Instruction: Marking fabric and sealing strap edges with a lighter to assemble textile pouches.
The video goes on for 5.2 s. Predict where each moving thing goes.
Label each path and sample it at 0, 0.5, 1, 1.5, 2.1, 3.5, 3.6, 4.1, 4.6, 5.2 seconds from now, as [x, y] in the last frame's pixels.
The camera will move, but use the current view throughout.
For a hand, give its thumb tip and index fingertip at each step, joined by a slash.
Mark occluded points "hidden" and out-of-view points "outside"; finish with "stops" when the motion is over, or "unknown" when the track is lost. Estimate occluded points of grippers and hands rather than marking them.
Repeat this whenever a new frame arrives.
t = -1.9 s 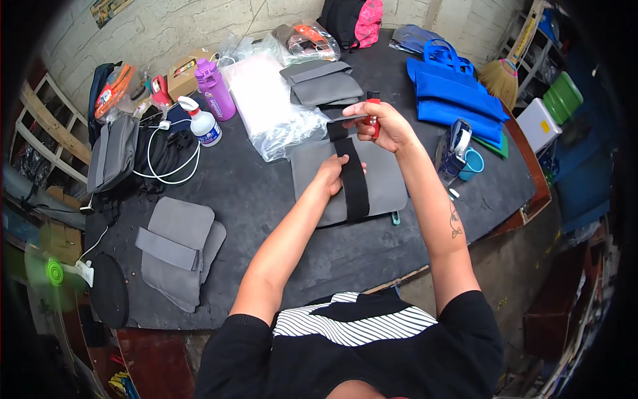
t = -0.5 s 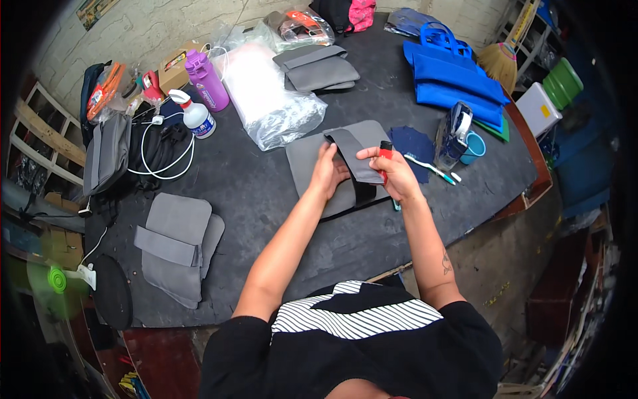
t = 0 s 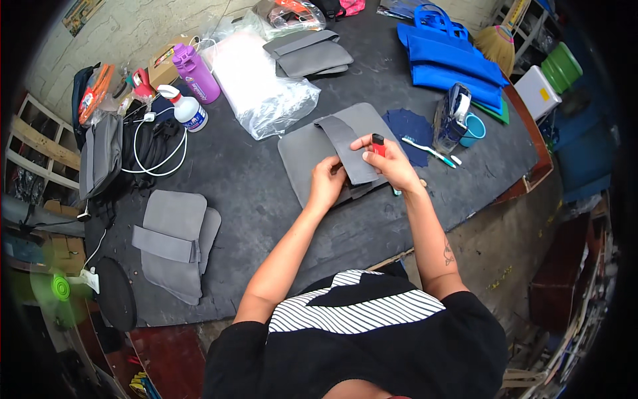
grey fabric pouch panel with strap and pocket: [334, 155] [339, 159] [340, 160] [339, 158] [337, 161] [324, 141] [323, 139] [315, 151] [319, 141] [325, 140]
red lighter: [379, 150] [365, 155] [363, 158] [368, 162] [366, 137] [362, 140] [351, 148] [344, 159] [347, 126] [342, 185]
left hand: [345, 166]/[346, 158] [338, 169]/[344, 163] [336, 164]/[339, 164] [340, 154]/[342, 159] [343, 150]/[346, 146] [314, 117]/[297, 92] [302, 108]/[289, 86] [297, 108]/[278, 99] [312, 123]/[312, 105] [301, 148]/[330, 142]
right hand: [365, 156]/[355, 148] [357, 159]/[349, 152] [354, 160]/[348, 153] [355, 162]/[361, 155] [349, 138]/[355, 142] [339, 139]/[343, 127] [331, 144]/[331, 128] [325, 160]/[324, 138] [326, 131]/[331, 124] [331, 181]/[343, 176]

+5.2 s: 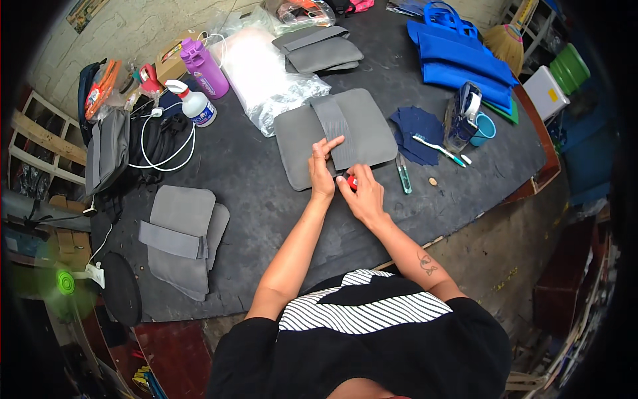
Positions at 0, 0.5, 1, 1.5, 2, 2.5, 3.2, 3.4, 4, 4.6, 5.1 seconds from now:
grey fabric pouch panel with strap and pocket: [335, 137] [333, 134] [332, 134] [332, 134] [332, 134] [328, 133] [347, 203] [336, 166] [315, 128] [310, 110] [311, 112]
red lighter: [352, 183] [350, 182] [350, 182] [352, 182] [369, 174] [364, 179] [366, 192] [366, 196] [391, 110] [369, 99] [340, 151]
left hand: [311, 144]/[340, 139] [308, 154]/[339, 142] [308, 154]/[338, 142] [309, 152]/[337, 141] [309, 148]/[329, 140] [286, 99]/[316, 98] [353, 254]/[357, 246] [341, 196]/[327, 165] [258, 109]/[254, 106] [259, 115]/[260, 108] [254, 113]/[258, 107]
right hand: [341, 178]/[352, 174] [340, 178]/[348, 175] [339, 179]/[348, 175] [339, 178]/[351, 174] [356, 168]/[368, 166] [344, 185]/[350, 173] [366, 210]/[371, 185] [352, 204]/[349, 189] [371, 114]/[378, 112] [351, 99]/[360, 97] [323, 157]/[328, 153]

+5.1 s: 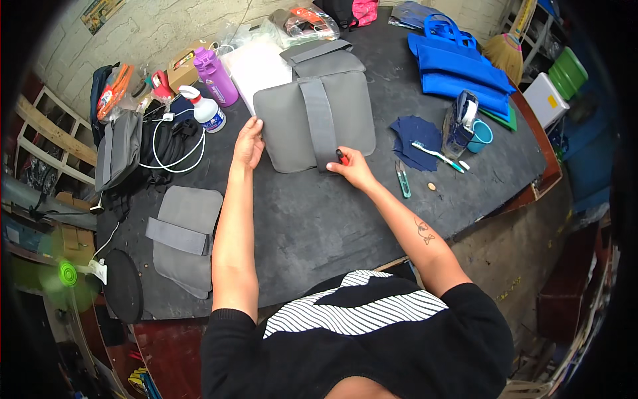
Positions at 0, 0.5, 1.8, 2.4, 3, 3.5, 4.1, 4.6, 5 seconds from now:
grey fabric pouch panel with strap and pocket: [315, 122] [317, 122] [315, 104] [312, 112] [263, 115] [327, 202] [331, 206] [339, 197] [335, 201]
red lighter: [343, 159] [342, 169] [345, 145] [341, 149] [402, 157] [405, 162] stops
green thread snips: [403, 180] [403, 180] [403, 180] [403, 180] [410, 176] [416, 173] [368, 152] [384, 150] [338, 163]
left hand: [262, 121]/[266, 115] [251, 125]/[266, 123] [288, 74]/[297, 78] [256, 122]/[243, 109] [253, 124]/[243, 104] [283, 140]/[280, 132] [317, 165]/[311, 164] [322, 133]/[323, 145] [321, 136]/[326, 145]
right hand: [326, 164]/[331, 161] [331, 173]/[337, 168] [331, 146]/[332, 142] [332, 154]/[335, 148] [395, 165]/[408, 152] [423, 174]/[421, 171] [354, 154]/[362, 144] [368, 149]/[375, 139] [342, 164]/[348, 154]

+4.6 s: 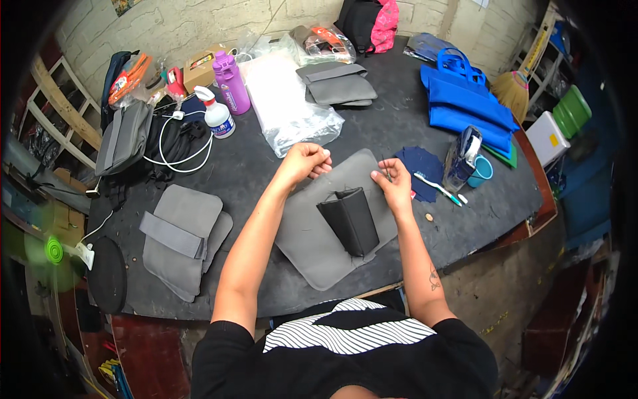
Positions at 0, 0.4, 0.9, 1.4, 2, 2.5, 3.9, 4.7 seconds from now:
grey fabric pouch panel with strap and pocket: [339, 217] [335, 221] [331, 224] [344, 230] [349, 237] stops
green thread snips: [388, 176] [349, 182] [342, 183] [378, 166] [380, 169] [367, 189] [343, 201] [343, 199]
left hand: [329, 153]/[329, 165] [328, 155]/[331, 166] [330, 159]/[330, 169] [335, 165]/[337, 166] [342, 186]/[339, 190] [340, 192]/[343, 188] [323, 196]/[323, 197] [322, 192]/[322, 194]
right hand: [372, 174]/[379, 165] [346, 185]/[352, 176] [340, 185]/[347, 180] [364, 168]/[373, 154] [369, 173]/[377, 165] [360, 194]/[366, 182] [343, 204]/[349, 193] [342, 198]/[348, 195]

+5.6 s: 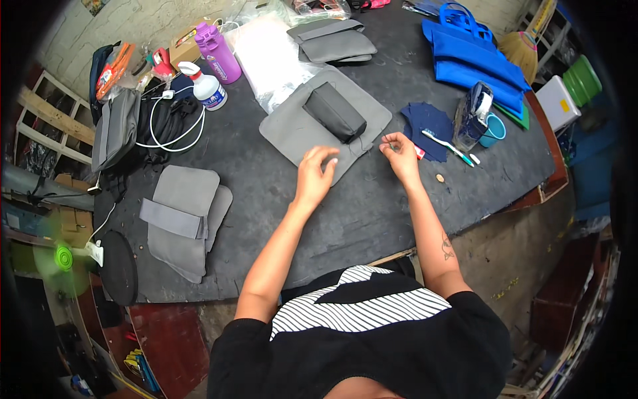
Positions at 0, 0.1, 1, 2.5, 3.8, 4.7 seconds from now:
grey fabric pouch panel with strap and pocket: [326, 125] [326, 125] [325, 129] [330, 129] [331, 120] [345, 118]
green thread snips: [392, 145] [387, 140] [372, 170] [377, 144] [368, 132] [350, 148]
left hand: [332, 157]/[334, 151] [338, 161]/[340, 155] [348, 164]/[347, 162] [330, 165]/[327, 164] [346, 154]/[341, 147] [329, 142]/[329, 141]
right hand: [380, 148]/[384, 141] [378, 144]/[383, 139] [368, 172]/[374, 164] [367, 148]/[371, 132] [362, 137]/[359, 131] [353, 154]/[353, 146]

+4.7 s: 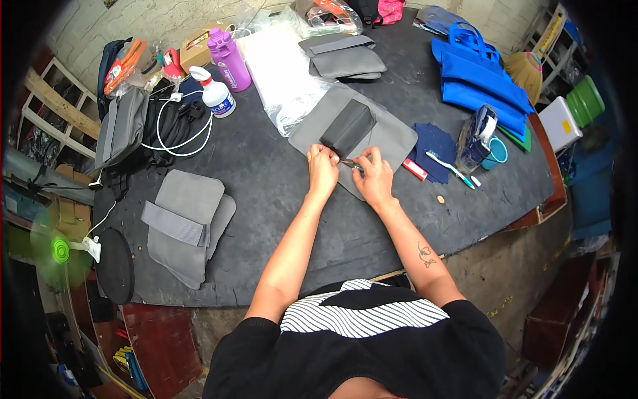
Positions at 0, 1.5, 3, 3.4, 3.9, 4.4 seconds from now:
grey fabric pouch panel with strap and pocket: [352, 136] [352, 137] [353, 138] [352, 145] [347, 149] [346, 144]
green thread snips: [355, 166] [367, 169] [360, 168] [380, 160] [370, 173] [367, 169]
left hand: [334, 158]/[334, 158] [343, 163]/[340, 163] [332, 158]/[331, 158] [320, 156]/[321, 154] [334, 175]/[333, 177] [340, 169]/[338, 166]
right hand: [357, 172]/[358, 164] [365, 172]/[370, 164] [361, 174]/[362, 167] [371, 168]/[382, 149] [359, 176]/[360, 165] [364, 171]/[366, 160]

